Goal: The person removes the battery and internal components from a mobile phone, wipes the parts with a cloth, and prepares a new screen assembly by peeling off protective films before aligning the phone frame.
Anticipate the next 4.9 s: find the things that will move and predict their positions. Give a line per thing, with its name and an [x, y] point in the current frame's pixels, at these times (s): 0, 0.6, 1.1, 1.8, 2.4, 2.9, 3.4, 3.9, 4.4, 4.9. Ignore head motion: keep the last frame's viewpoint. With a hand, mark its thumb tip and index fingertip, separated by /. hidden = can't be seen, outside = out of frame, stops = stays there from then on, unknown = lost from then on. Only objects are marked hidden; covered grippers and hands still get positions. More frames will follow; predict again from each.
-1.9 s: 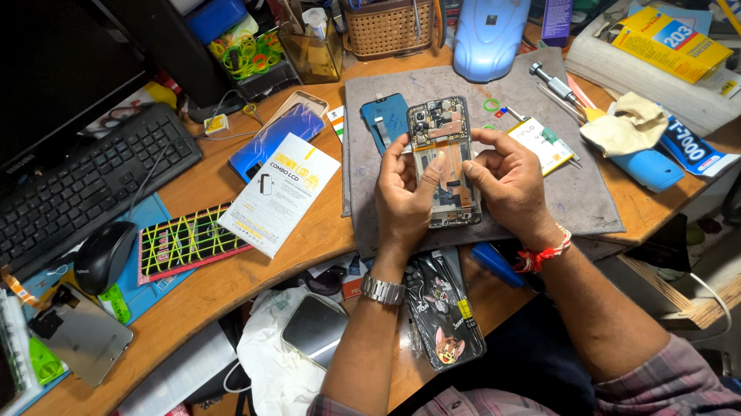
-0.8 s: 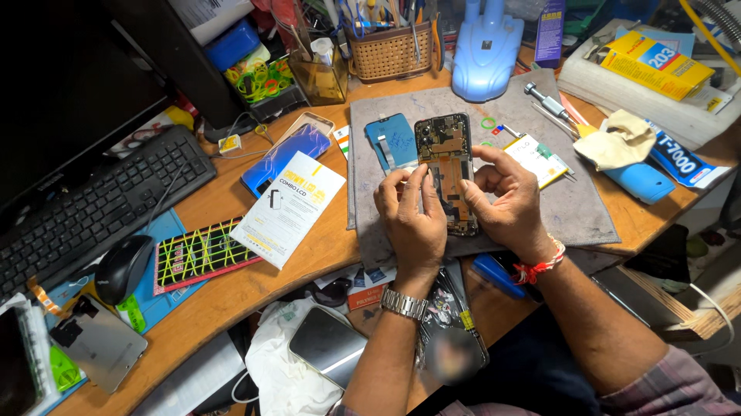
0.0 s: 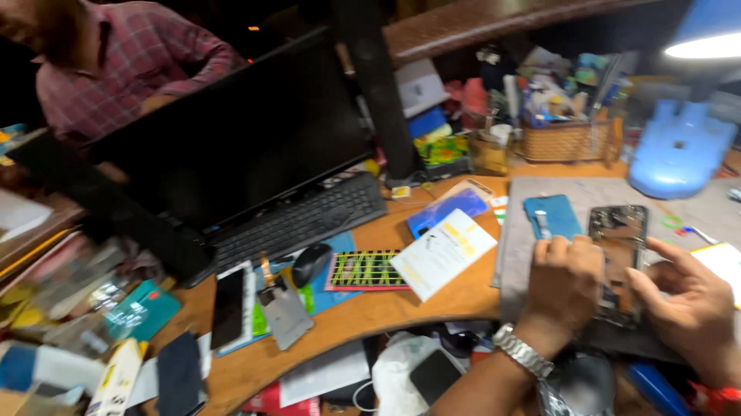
opened phone frame: [617, 263] [629, 257] [626, 252] [627, 249] [615, 253] [615, 258] [617, 260] [624, 251] [635, 248] [637, 249]
left hand: [596, 267]/[589, 268] [614, 346]/[610, 339] outside [624, 269]/[585, 263] [591, 248]/[579, 253] [596, 260]/[584, 264] [619, 264]/[595, 268] [624, 278]/[585, 274] [607, 269]/[594, 267] [607, 270]/[600, 271]
right hand: [635, 280]/[647, 246] [661, 272]/[667, 242] [656, 264]/[659, 232] [656, 262]/[658, 230] [641, 261]/[643, 232] [626, 265]/[639, 239] [624, 265]/[639, 243] [636, 259]/[650, 235] [644, 257]/[665, 234] [638, 258]/[668, 238]

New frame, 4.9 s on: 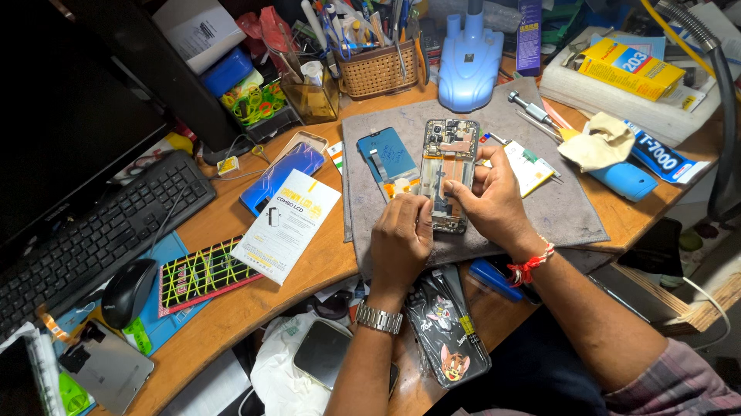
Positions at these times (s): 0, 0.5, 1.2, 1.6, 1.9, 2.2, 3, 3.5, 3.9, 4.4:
opened phone frame: [447, 174] [445, 177] [445, 179] [440, 185] [438, 186] [442, 184] [441, 184] [444, 183] [443, 183] [417, 177]
left hand: [428, 204]/[423, 205] [441, 207]/[414, 198] [421, 203]/[409, 189] [431, 211]/[430, 185] [433, 209]/[430, 180] [433, 208]/[428, 175] [423, 207]/[424, 175] [432, 201]/[427, 177] [430, 206]/[424, 180] [402, 198]/[391, 172]
right hand: [450, 182]/[467, 157] [450, 184]/[466, 157] [451, 188]/[464, 153] [450, 193]/[461, 159] [448, 192]/[459, 154] [452, 191]/[461, 152] [454, 183]/[455, 151] [460, 182]/[458, 148] [455, 184]/[456, 147] [489, 148]/[493, 133]

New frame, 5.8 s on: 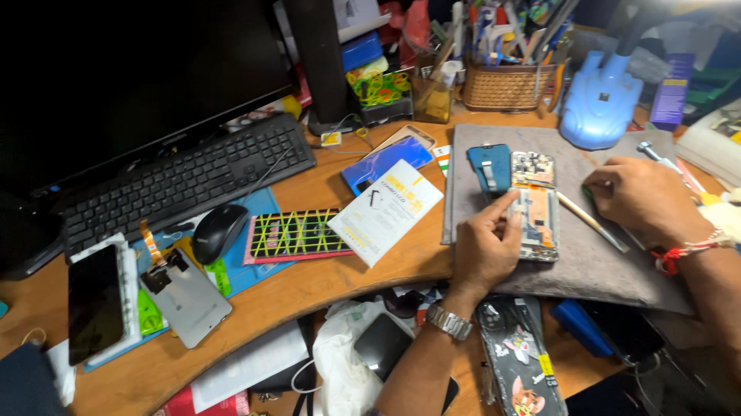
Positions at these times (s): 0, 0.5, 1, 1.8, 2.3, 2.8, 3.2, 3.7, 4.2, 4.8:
opened phone frame: [534, 206] [529, 207] [528, 214] [532, 208] [518, 188] [493, 183] [492, 182] [467, 178] [468, 180] [498, 195]
blue-backed replacement screen: [490, 170] [490, 170] [490, 170] [490, 170] [490, 170] [490, 170] [490, 170] [490, 170] [502, 180] [549, 148]
small red and blue film tab: [611, 181] [611, 181] [611, 181] [611, 181] [615, 175] [623, 155] hidden hidden hidden hidden
left hand: [519, 215]/[517, 190] [515, 215]/[512, 190] [512, 214]/[509, 190] [514, 215]/[511, 193] [497, 205]/[492, 181] [479, 201]/[470, 180] [478, 202]/[469, 181] [462, 206]/[448, 186] [463, 209]/[438, 187] [487, 206]/[467, 181]
right hand: [597, 194]/[586, 188] [597, 194]/[598, 186] [488, 168]/[476, 168] [656, 105]/[651, 97] [629, 182]/[622, 168] [640, 151]/[641, 146] outside/[694, 415] [661, 354]/[659, 342] [516, 170]/[540, 156] [577, 126]/[571, 133]

